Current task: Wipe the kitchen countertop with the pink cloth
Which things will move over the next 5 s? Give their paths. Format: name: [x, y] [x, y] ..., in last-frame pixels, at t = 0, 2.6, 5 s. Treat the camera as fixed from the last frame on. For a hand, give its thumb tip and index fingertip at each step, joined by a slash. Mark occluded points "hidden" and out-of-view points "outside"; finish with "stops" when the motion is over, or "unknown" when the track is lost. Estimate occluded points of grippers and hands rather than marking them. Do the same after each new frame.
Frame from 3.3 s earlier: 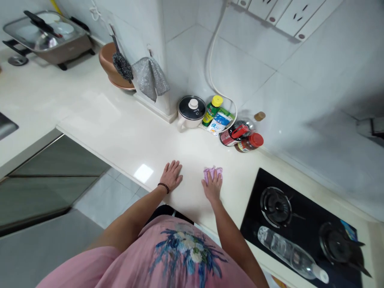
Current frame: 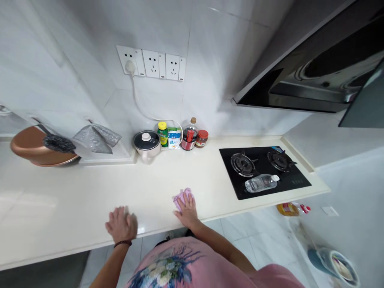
pink cloth: [183, 198] [220, 207] [254, 201]
left hand: [129, 215]/[123, 206] [131, 212]/[128, 211] [246, 196]/[238, 180]
right hand: [174, 212]/[177, 198] [207, 216]/[217, 205] [253, 205]/[249, 198]

